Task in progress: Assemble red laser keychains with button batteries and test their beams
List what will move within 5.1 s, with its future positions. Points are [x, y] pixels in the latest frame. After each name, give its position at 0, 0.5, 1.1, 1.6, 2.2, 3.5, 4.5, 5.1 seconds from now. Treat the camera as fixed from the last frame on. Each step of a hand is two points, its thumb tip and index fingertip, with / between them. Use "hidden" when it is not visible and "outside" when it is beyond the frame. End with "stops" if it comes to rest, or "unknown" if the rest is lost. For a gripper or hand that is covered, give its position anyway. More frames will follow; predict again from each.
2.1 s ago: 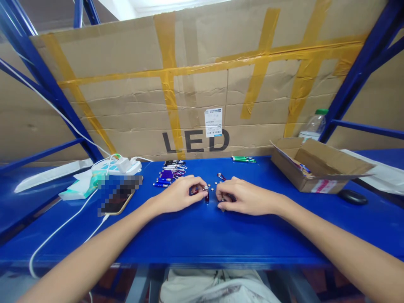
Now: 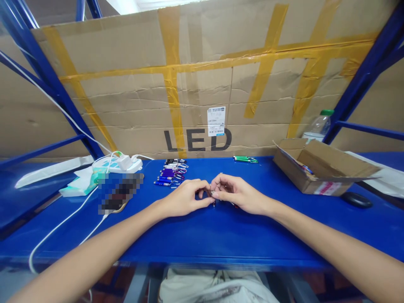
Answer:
red laser pointer body: [213, 200] [212, 200] [211, 198] [200, 191] [201, 191] [208, 196] stops
left hand: [214, 201]/[211, 198] [214, 202]/[210, 198] [212, 199]/[210, 195] [208, 192]/[207, 188] [209, 196]/[208, 192] [212, 200]/[211, 195] stops
right hand: [211, 194]/[213, 192] [211, 195]/[212, 193] [211, 192]/[213, 191] [220, 200]/[219, 200] [217, 190]/[219, 193] [223, 200]/[226, 202] [228, 203]/[228, 204] [222, 201]/[227, 205]

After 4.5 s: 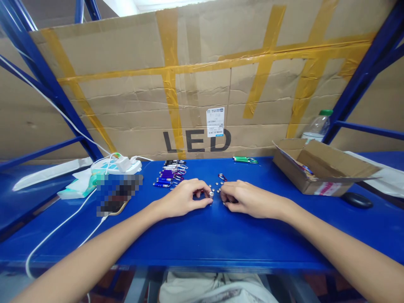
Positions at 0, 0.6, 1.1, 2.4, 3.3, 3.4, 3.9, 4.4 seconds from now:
left hand: [212, 202]/[211, 197] [212, 201]/[211, 197] [212, 201]/[211, 197] [212, 201]/[211, 198] [210, 199]/[212, 196] [210, 197]/[212, 194] [211, 188]/[214, 192] [215, 184]/[211, 200]
right hand: [228, 204]/[228, 205] [222, 202]/[227, 206] [224, 203]/[225, 207] [227, 193]/[231, 198] [221, 185]/[220, 188] [220, 186]/[220, 188] [219, 188]/[220, 191] [224, 190]/[216, 192]

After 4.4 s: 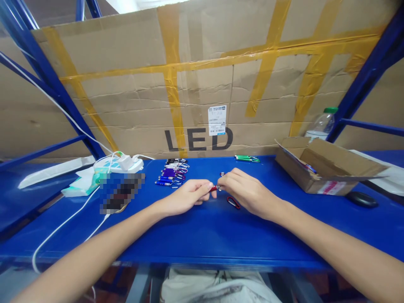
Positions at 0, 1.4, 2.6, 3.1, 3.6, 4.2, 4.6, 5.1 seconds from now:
red carabiner with end cap: [233, 203] [233, 203] [224, 205] [221, 188] [220, 182] stops
left hand: [216, 183]/[213, 198] [213, 191]/[213, 192] [212, 188]/[210, 185] [211, 188]/[210, 185] [211, 189]/[210, 185] [212, 190]/[212, 187] [212, 190]/[210, 191] [212, 190]/[212, 188]
right hand: [226, 189]/[217, 191] [217, 189]/[222, 196] [222, 206]/[229, 207] [217, 193]/[227, 192] [219, 185]/[219, 181] [216, 188]/[222, 198] stops

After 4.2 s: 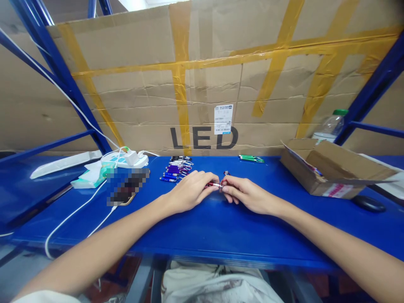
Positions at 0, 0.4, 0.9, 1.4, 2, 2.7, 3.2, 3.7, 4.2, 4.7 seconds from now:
red laser pointer body: [212, 185] [212, 186] [212, 185] [212, 186] [213, 186] [213, 187] [212, 185] [211, 185] [213, 201] [211, 201]
red carabiner with end cap: [224, 184] [224, 184] [224, 182] [223, 185] [225, 183] [225, 184] [224, 186] [226, 184] [221, 212] [221, 208]
left hand: [217, 188]/[216, 185] [217, 188]/[214, 188] [217, 187]/[217, 185] [218, 189]/[218, 186] [219, 189]/[219, 184] [220, 190]/[220, 186] [220, 187]/[215, 188] [217, 188]/[217, 185] [223, 206]/[223, 205] [217, 204]/[220, 200]
right hand: [221, 186]/[226, 196] [221, 187]/[227, 195] [221, 185]/[226, 193] [220, 187]/[226, 195] [220, 186]/[226, 191] [219, 188]/[224, 192] [220, 189]/[224, 196] [228, 184]/[229, 187] [234, 181]/[233, 181] [232, 184]/[232, 184]

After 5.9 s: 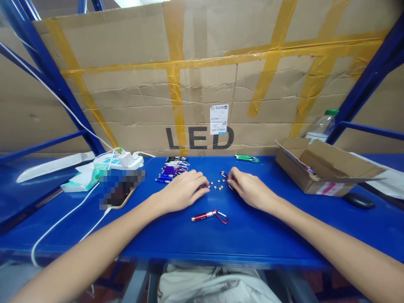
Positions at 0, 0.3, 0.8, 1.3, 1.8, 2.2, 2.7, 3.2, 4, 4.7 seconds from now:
red laser pointer body: [203, 188] [204, 190] [207, 188] [209, 184] [210, 185] [209, 188] [208, 187] [207, 182] [207, 180] [210, 180]
left hand: [210, 191]/[207, 190] [205, 192]/[202, 189] [207, 190]/[207, 187] [209, 188]/[209, 186] [209, 188]/[209, 188] [213, 193]/[210, 187] [214, 193]/[210, 187] [210, 185]/[211, 182] stops
right hand: [229, 179]/[231, 182] [229, 179]/[230, 182] [228, 180]/[227, 181] [231, 177]/[230, 180] [232, 180]/[231, 182] [230, 178]/[231, 180] [228, 177]/[228, 179] [226, 177]/[220, 177] [226, 175]/[226, 177] [224, 179]/[224, 181]

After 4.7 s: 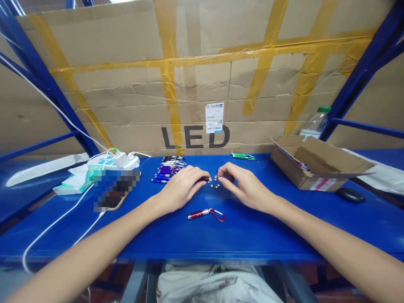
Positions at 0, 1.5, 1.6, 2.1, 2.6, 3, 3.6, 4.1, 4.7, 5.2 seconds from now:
red laser pointer body: [206, 179] [203, 182] [204, 181] [204, 181] [203, 181] [207, 191] [210, 193] [208, 191] [208, 193] [209, 196]
left hand: [206, 183]/[210, 180] [203, 184]/[206, 182] [203, 184]/[205, 181] [203, 184]/[205, 182] [204, 184]/[207, 182] [214, 192]/[214, 187] [215, 195]/[214, 190] [215, 198]/[213, 196] [214, 197]/[208, 196] [214, 199]/[208, 198]
right hand: [220, 178]/[220, 180] [224, 181]/[221, 182] [220, 186]/[215, 185] [218, 189]/[210, 188] [219, 189]/[219, 193] [217, 182]/[219, 184] [212, 188]/[214, 188] [211, 189]/[211, 187] [212, 197]/[214, 192] [213, 202]/[216, 197]

